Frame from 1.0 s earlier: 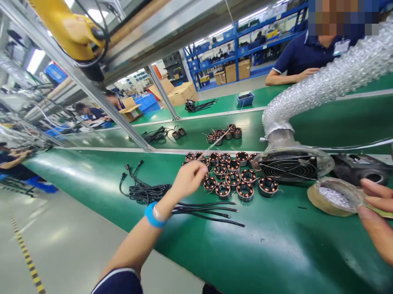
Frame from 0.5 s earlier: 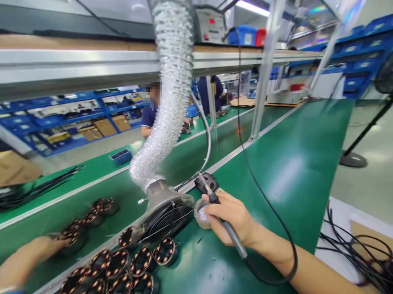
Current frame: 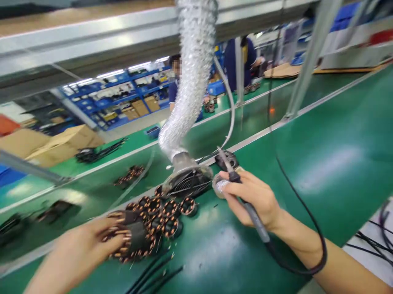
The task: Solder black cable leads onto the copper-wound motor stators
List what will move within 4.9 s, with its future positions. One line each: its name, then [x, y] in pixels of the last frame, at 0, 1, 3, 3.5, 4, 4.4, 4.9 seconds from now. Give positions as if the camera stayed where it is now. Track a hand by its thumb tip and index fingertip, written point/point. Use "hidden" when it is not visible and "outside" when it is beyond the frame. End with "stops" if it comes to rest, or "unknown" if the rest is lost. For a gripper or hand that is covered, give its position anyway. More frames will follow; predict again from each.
soldering iron: [244, 198] [243, 266] hidden hidden hidden [237, 258] [233, 264]
copper-wound motor stator: [132, 243] [229, 278] hidden hidden hidden [226, 259] [221, 268]
copper-wound motor stator: [122, 224] [205, 225] stops
black power cable: [161, 283] [161, 283] outside outside outside outside outside
thin silver solder wire: [135, 181] [128, 153] [134, 170] [58, 198] [115, 180] [113, 165] [125, 145]
left hand: [130, 244]/[138, 242] [200, 243]/[210, 247] outside outside outside [205, 277]/[204, 270] [204, 261]/[208, 270]
right hand: [229, 193]/[221, 192] [238, 291]/[221, 269] unknown

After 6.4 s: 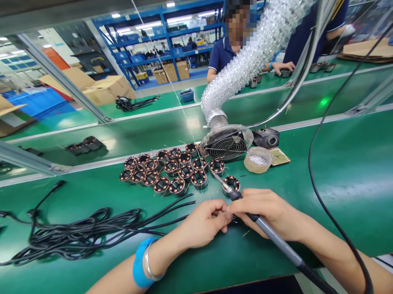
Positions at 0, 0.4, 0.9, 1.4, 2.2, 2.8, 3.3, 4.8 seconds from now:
soldering iron: [255, 219] [259, 218] [311, 225] [305, 221] [292, 242] [295, 240] [297, 244] [298, 243]
thin silver solder wire: [178, 102] [184, 99] [184, 106] [188, 113] [188, 117] stops
left hand: [239, 213]/[229, 222] [237, 210]/[226, 218] [231, 204]/[225, 213] stops
right hand: [239, 212]/[228, 216] [241, 207]/[232, 209] [278, 215]/[271, 202] [274, 213]/[268, 208] [268, 229]/[255, 223] [271, 230]/[259, 222] [274, 233]/[261, 226] [276, 232]/[263, 224]

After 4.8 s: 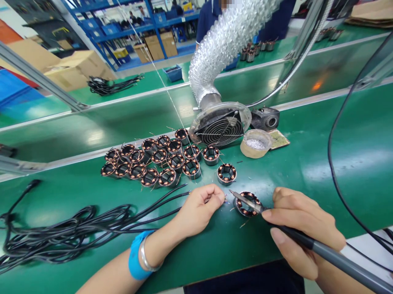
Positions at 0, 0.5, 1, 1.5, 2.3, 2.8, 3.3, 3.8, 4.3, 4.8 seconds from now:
soldering iron: [306, 241] [308, 239] [290, 217] [260, 217] [263, 218] [261, 225] [260, 217] [276, 216] [324, 229] [319, 232]
black power cable: [141, 230] [141, 230] [140, 231] [135, 235] [135, 237] [131, 239] [132, 240] [142, 239] stops
thin silver solder wire: [170, 96] [170, 97] [168, 95] [152, 90] [159, 89] [152, 88] [153, 90] [153, 90] [158, 93] [158, 96]
left hand: [227, 195]/[221, 205] [226, 196]/[221, 205] [227, 197]/[220, 207] [228, 200]/[223, 210] [232, 201]/[225, 211] [232, 204]/[226, 210] [232, 204]/[221, 208] [231, 201]/[221, 209] stops
right hand: [278, 226]/[265, 220] [277, 225]/[267, 217] [262, 200]/[259, 187] [236, 203]/[228, 202] [237, 202]/[230, 201] [236, 207]/[228, 208] [239, 208]/[233, 196] [253, 203]/[247, 191] [285, 216]/[274, 209] [281, 220]/[270, 215]

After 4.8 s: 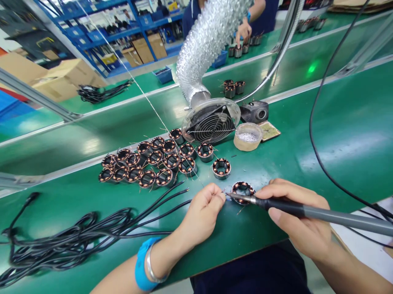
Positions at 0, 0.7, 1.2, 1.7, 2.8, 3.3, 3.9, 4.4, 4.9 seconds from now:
soldering iron: [304, 211] [312, 230] [312, 230] [275, 205] [254, 212] [254, 218] [260, 204] [313, 215] [313, 213]
copper-wound motor stator: [243, 194] [243, 194] [243, 194] [242, 193] [242, 203] [241, 196] [239, 189] stops
thin silver solder wire: [146, 98] [145, 98] [146, 98] [146, 93] [132, 90] [134, 90] [132, 89] [134, 91] [138, 94]
left hand: [225, 194]/[218, 203] [225, 193]/[219, 204] [225, 193]/[218, 203] [223, 195]/[221, 206] [228, 197]/[220, 208] [233, 198]/[221, 211] [229, 192]/[221, 204] [226, 194]/[217, 205] [226, 195]/[218, 207]
right hand: [271, 205]/[261, 201] [281, 217]/[265, 208] [280, 216]/[266, 208] [250, 192]/[243, 183] [239, 203]/[227, 199] [243, 206]/[228, 202] [241, 191]/[237, 186] [275, 204]/[263, 186] [277, 205]/[267, 200]

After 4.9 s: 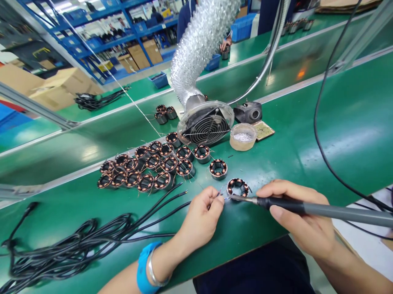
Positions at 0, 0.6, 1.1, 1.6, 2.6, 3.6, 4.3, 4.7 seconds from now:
soldering iron: [304, 208] [305, 235] [311, 236] [306, 187] [253, 204] [243, 199] [244, 211] [268, 201]
copper-wound motor stator: [238, 189] [238, 189] [238, 189] [238, 189] [237, 192] [234, 192] [239, 209] [242, 221]
copper-wound motor stator: [218, 169] [218, 169] [218, 169] [218, 169] [218, 169] [218, 169] [218, 169] [223, 176]
black power cable: [146, 237] [147, 236] [147, 236] [147, 236] [155, 221] [151, 223] [146, 242] [182, 240]
thin silver solder wire: [133, 101] [134, 103] [133, 103] [132, 101] [129, 97] [123, 99] stops
left hand: [223, 195]/[216, 207] [224, 198]/[217, 210] [225, 198]/[217, 210] [226, 198]/[217, 210] [229, 199]/[223, 207] [217, 193]/[216, 202] [218, 203]/[226, 214] unknown
right hand: [271, 202]/[261, 198] [273, 224]/[259, 218] [281, 226]/[268, 215] [271, 175]/[268, 160] [237, 197]/[229, 195] [228, 197]/[218, 186] [232, 196]/[223, 195] [242, 203]/[240, 186]

